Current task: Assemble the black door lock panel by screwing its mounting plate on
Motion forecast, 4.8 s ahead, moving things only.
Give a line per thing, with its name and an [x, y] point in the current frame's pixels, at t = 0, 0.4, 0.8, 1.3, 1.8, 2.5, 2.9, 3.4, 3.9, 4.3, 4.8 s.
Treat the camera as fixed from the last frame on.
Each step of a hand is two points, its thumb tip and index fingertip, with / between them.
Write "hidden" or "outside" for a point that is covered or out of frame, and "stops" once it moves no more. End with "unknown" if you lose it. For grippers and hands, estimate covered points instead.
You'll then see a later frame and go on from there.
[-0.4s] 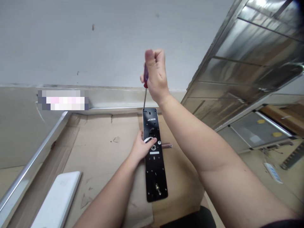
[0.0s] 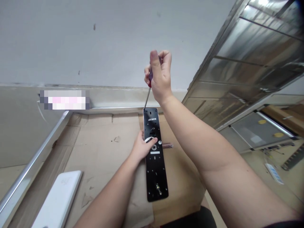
purple-handled screwdriver: hidden hidden hidden hidden hidden hidden hidden hidden [172, 100] [184, 109] [180, 138]
left hand: [157, 138]/[149, 132] [157, 138]/[150, 132] [157, 138]/[150, 132] [157, 138]/[150, 132] [157, 138]/[150, 132] [157, 138]/[150, 133] [157, 138]/[150, 132] [157, 138]/[150, 132] [151, 135]/[141, 124] [148, 134]/[149, 134] [127, 136]/[125, 135]
right hand: [159, 44]/[158, 60] [161, 40]/[155, 65] [165, 43]/[149, 60] [165, 41]/[149, 60] [170, 42]/[152, 63] [163, 50]/[151, 63] [164, 45]/[153, 62] [178, 38]/[164, 62] [207, 60]/[186, 77] [214, 72]/[197, 87] [172, 113]/[175, 113]

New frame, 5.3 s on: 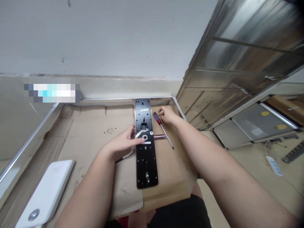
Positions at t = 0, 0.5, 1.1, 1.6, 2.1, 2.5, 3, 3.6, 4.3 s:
black mounting plate: [145, 142] [145, 137] [147, 134] [149, 126] [141, 131] [128, 128] [98, 146] [105, 149] [104, 142]
black door lock panel body: [145, 142] [145, 137] [147, 134] stops
white wrapped cable: [139, 135] [139, 135] [139, 135] [144, 140] [132, 139] [118, 118] [138, 110] [143, 115] [143, 115]
left hand: [143, 138]/[143, 125] [145, 135]/[146, 122] [146, 132]/[141, 117] [140, 130]/[145, 127] [136, 127]/[138, 125] [122, 131]/[125, 125] [95, 146]/[95, 141] [103, 146]/[105, 144] [107, 137]/[104, 137]
right hand: [159, 118]/[160, 113] [150, 114]/[148, 108] [147, 114]/[146, 112] [152, 109]/[150, 107] [150, 120]/[147, 116] [149, 112]/[150, 114] [157, 104]/[155, 106] stops

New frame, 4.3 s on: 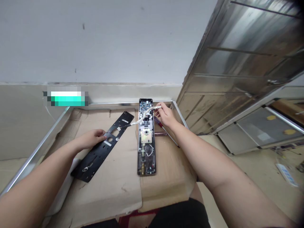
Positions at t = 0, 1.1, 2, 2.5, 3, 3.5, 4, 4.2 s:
black mounting plate: [107, 142] [121, 151] [121, 150] [121, 150] [119, 146] [107, 136] stops
left hand: [110, 138]/[107, 138] [116, 147]/[117, 142] [118, 133]/[119, 133] [128, 165]/[118, 149] [120, 158]/[114, 141] [100, 147]/[107, 131] [94, 143]/[109, 129] [95, 144]/[109, 130]

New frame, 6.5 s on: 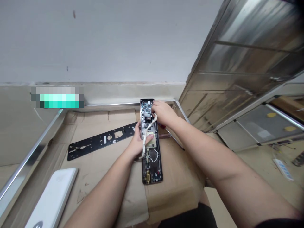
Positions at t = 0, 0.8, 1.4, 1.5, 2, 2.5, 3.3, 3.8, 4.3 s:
white wrapped cable: [146, 130] [146, 131] [149, 126] [147, 127] [110, 114] [109, 133] [103, 146] stops
small square brass plate: [151, 140] [151, 140] [151, 140] [151, 140] [151, 140] [151, 140] [150, 142] [136, 136] [132, 135]
left hand: [152, 135]/[141, 121] [154, 137]/[141, 119] [142, 134]/[141, 127] [143, 133]/[143, 130] [109, 122]/[109, 121] [109, 132]/[105, 129] [132, 130]/[126, 131] [134, 135]/[133, 128] [130, 134]/[127, 132]
right hand: [152, 113]/[152, 115] [155, 112]/[154, 114] [153, 107]/[154, 108] [150, 109]/[151, 109] [154, 110]/[153, 110] [154, 111]/[153, 110] [154, 139]/[152, 136] [142, 134]/[142, 129] [151, 140]/[150, 135]

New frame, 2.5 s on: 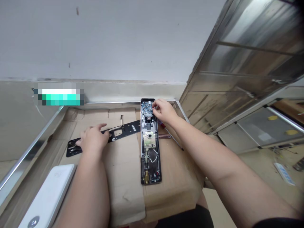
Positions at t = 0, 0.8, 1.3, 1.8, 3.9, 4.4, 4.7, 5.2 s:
white wrapped cable: [109, 130] [102, 142] stops
small square brass plate: [150, 139] [149, 140] [135, 134] [132, 134] hidden hidden hidden hidden
left hand: [109, 129]/[105, 126] [132, 128]/[125, 129] [134, 133]/[133, 127] [130, 133]/[127, 130] [142, 139]/[145, 133] [143, 145]/[149, 139] [143, 141]/[147, 140] [141, 131]/[138, 128]
right hand: [154, 110]/[153, 109] [153, 138]/[151, 135] [142, 132]/[142, 127] [151, 139]/[150, 134] unknown

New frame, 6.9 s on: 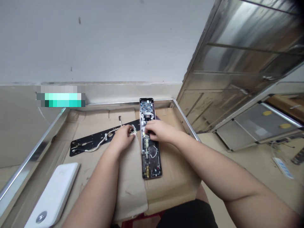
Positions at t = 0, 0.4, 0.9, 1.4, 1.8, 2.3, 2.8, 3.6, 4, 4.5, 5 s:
small square brass plate: [133, 132] [133, 132] [133, 132] [131, 134] [133, 132] [133, 133] [136, 131] [149, 137] stops
left hand: [135, 135]/[134, 130] [131, 131]/[130, 127] [131, 132]/[130, 128] [126, 133]/[123, 125] [131, 133]/[131, 127] [133, 133]/[133, 130] [138, 126]/[138, 122] [151, 136]/[150, 130] [150, 137]/[150, 131] [150, 137]/[144, 122] [152, 145]/[141, 118]
right hand: [152, 135]/[147, 136] [152, 135]/[148, 136] [151, 135]/[148, 135] [151, 136]/[147, 131] [150, 136]/[148, 133] [150, 135]/[149, 133] [153, 131]/[149, 125] [155, 124]/[153, 124] [150, 133]/[148, 133] [150, 133]/[150, 130] [149, 134]/[152, 114]

